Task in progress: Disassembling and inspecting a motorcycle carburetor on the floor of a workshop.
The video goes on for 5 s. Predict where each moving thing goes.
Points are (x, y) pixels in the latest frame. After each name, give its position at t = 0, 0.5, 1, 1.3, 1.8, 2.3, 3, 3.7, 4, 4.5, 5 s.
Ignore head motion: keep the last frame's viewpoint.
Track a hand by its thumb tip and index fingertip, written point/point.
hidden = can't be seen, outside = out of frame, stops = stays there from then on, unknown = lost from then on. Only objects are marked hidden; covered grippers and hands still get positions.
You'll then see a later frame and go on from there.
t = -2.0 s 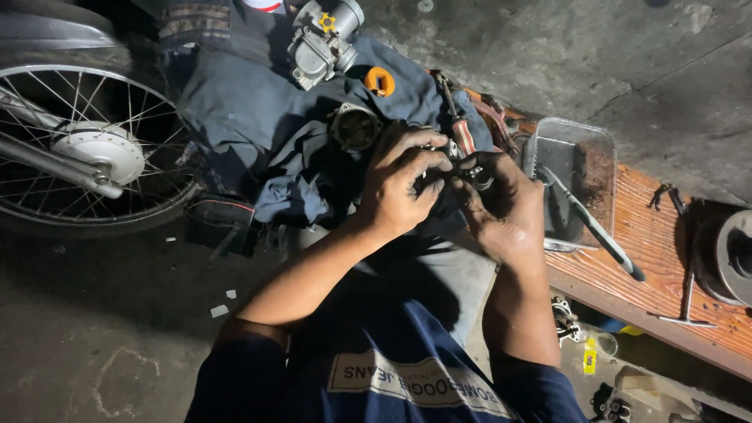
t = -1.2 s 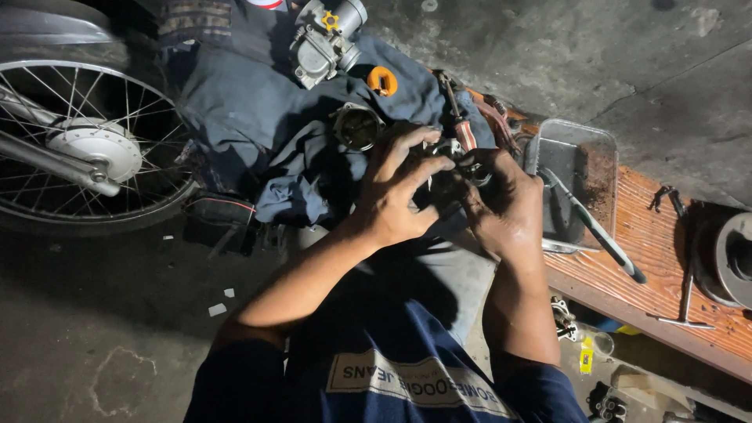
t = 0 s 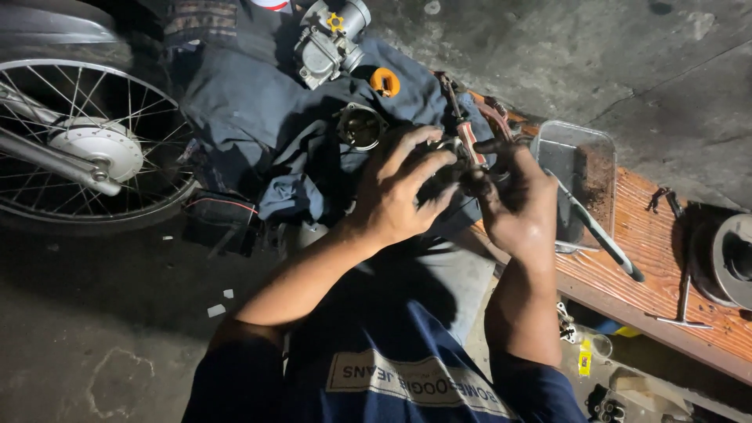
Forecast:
gray-handled screwdriver: (498, 170) (530, 147) (516, 132) (509, 125) hidden hidden hidden (490, 133) (490, 133) hidden hidden
left hand: (452, 181)/(456, 158) (457, 161)/(460, 159) (462, 163)/(456, 157) (462, 161)/(461, 157) (464, 166)/(459, 163) (461, 170)/(456, 157) (447, 174)/(454, 151) (428, 182)/(450, 134) (431, 179)/(451, 131) (356, 167)/(363, 87) (362, 166)/(363, 93)
right hand: (477, 174)/(481, 150) (513, 151)/(528, 132) (506, 134)/(530, 99) (484, 147)/(513, 104) (482, 141)/(491, 113) (488, 142)/(493, 120) (456, 166)/(465, 148) (460, 179)/(457, 150) (461, 188)/(468, 162) (474, 174)/(473, 151) (463, 152)/(466, 147)

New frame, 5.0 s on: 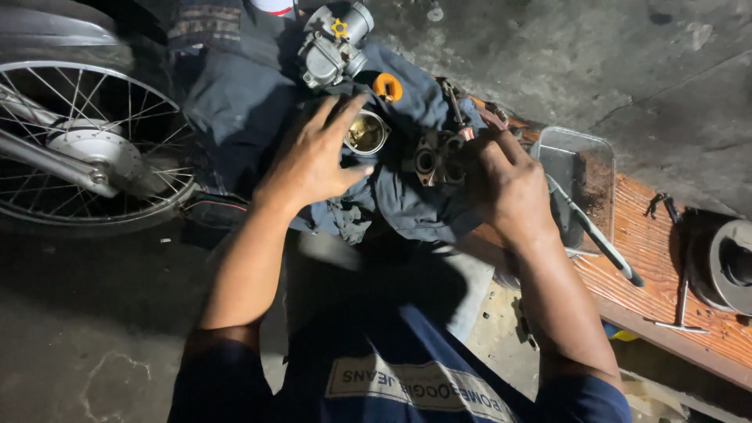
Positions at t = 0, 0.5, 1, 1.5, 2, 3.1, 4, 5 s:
orange carburetor float: (387, 87) (395, 87) (394, 88) (396, 86) (400, 78) (416, 75) (486, 100) (528, 158)
left hand: (362, 173)/(362, 100) (367, 85)/(387, 73) (382, 85)/(382, 86) (377, 88)/(378, 93) (379, 83)/(384, 84) (380, 88)/(396, 81) (432, 115)/(446, 96) (452, 171)/(482, 127)
right hand: (463, 158)/(465, 153) (490, 173)/(481, 145) (469, 193)/(473, 151) (481, 166)/(476, 143) (473, 158)/(476, 137) (483, 158)/(481, 142) (470, 213)/(495, 143) (434, 202)/(479, 141)

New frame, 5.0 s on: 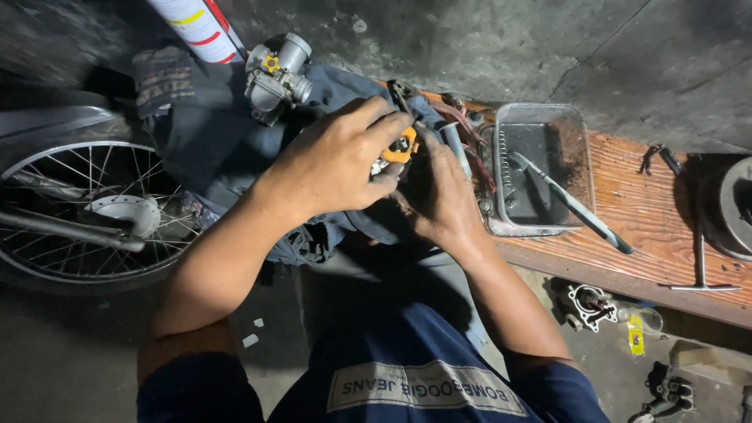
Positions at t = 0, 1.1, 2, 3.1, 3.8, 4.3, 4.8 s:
orange carburetor float: (399, 145) (376, 156) (374, 156) (378, 152) (375, 149) (366, 149) (368, 148)
left hand: (393, 165)/(409, 117) (378, 179)/(382, 136) (379, 177)/(382, 137) (377, 174)/(393, 150) (374, 169)/(389, 147) (359, 173)/(376, 148) (358, 172)/(379, 146)
right hand: (397, 197)/(422, 130) (374, 195)/(408, 130) (376, 194)/(402, 144) (379, 189)/(403, 148) (445, 190)/(472, 161) (590, 173)/(622, 156) (470, 198)/(466, 174)

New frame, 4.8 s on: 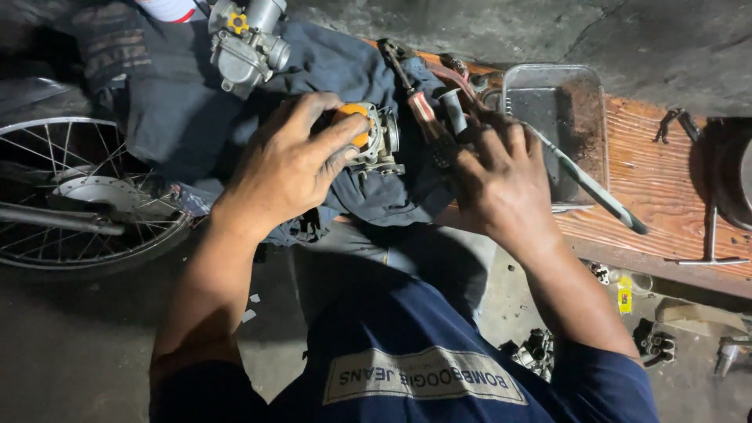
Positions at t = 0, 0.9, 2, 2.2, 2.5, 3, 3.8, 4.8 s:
orange carburetor float: (353, 123) (357, 124) (368, 139) (369, 140) (369, 143) stops
left hand: (343, 151)/(365, 121) (348, 151)/(367, 120) (361, 165)/(381, 135) (361, 164)/(383, 131) (366, 163)/(376, 111) (367, 166)/(364, 113) (377, 170)/(368, 118) (375, 165)/(364, 113)
right hand: (467, 175)/(463, 148) (462, 194)/(465, 185) (400, 167)/(413, 165) (402, 166)/(412, 162) (396, 167)/(406, 163) (389, 163)/(398, 157) (398, 169)/(402, 157) (395, 163)/(399, 154)

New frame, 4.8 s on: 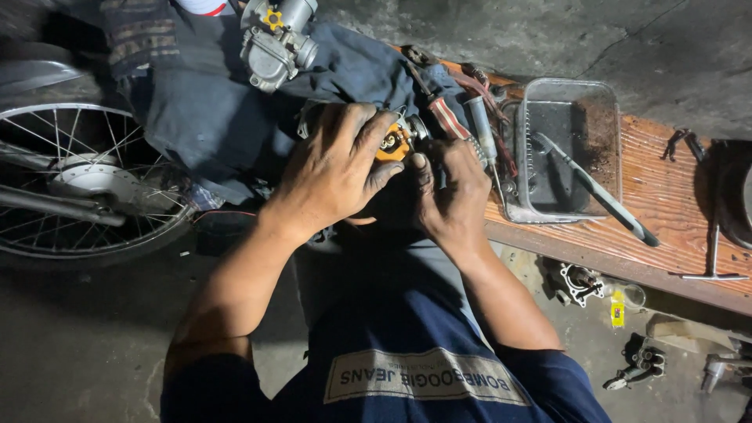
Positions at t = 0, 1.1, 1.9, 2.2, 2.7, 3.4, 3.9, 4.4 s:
open metal carburetor body: (401, 143) (405, 148) (387, 133) (377, 133) (369, 135) (374, 141) (377, 148) (371, 145)
orange carburetor float: (392, 145) (397, 150) (388, 124) (378, 124) (368, 127) (373, 132) (378, 140) (369, 138)
metal float bowl: (310, 120) (310, 120) (310, 120) (315, 122) (305, 125) (324, 130) (347, 131) (317, 105)
left hand: (396, 163)/(392, 110) (402, 173)/(401, 118) (323, 129)/(311, 74) (322, 166)/(297, 98) (322, 158)/(290, 92) (335, 154)/(327, 84) (349, 161)/(357, 85) (319, 125)/(335, 98)
right hand: (419, 162)/(423, 153) (420, 160)/(429, 156) (391, 167)/(418, 115) (376, 162)/(406, 111) (367, 166)/(401, 113) (373, 173)/(404, 121) (376, 175)/(411, 118) (374, 177)/(410, 120)

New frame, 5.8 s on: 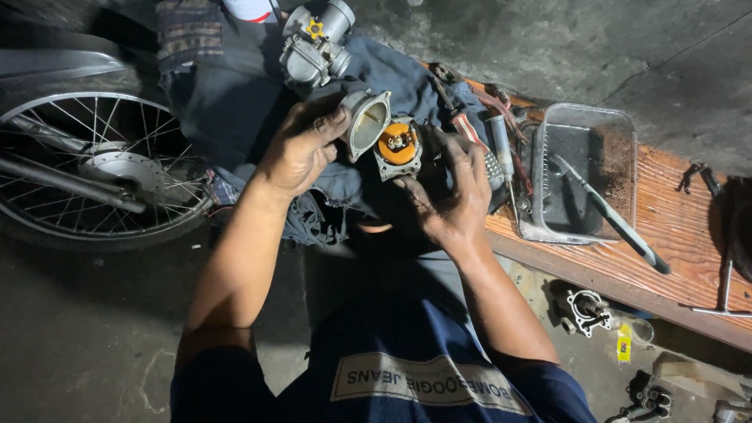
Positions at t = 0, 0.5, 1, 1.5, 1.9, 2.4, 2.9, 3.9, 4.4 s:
open metal carburetor body: (399, 152) (399, 150) (402, 155) (403, 157) (400, 154) (401, 152) (397, 151) (407, 167) (414, 170)
orange carburetor float: (397, 143) (398, 142) (401, 147) (402, 150) (399, 147) (398, 145) (395, 146) (408, 166) hidden
metal float bowl: (365, 122) (361, 117) (380, 122) (379, 133) (367, 125) (356, 107) (347, 103) (374, 144) (403, 159)
left hand: (345, 109)/(352, 119) (354, 133)/(356, 93) (351, 157)/(394, 106) (353, 145)/(391, 121) (337, 160)/(371, 96) (323, 105)/(339, 87) (326, 101)/(345, 65) (373, 168)/(376, 100) (383, 177)/(423, 126)
right hand: (394, 174)/(435, 128) (395, 173)/(437, 127) (400, 182)/(437, 135) (400, 182)/(441, 135) (398, 182)/(441, 136) (396, 176)/(439, 131) (398, 180)/(434, 135) (401, 190)/(442, 149) (408, 188)/(442, 147)

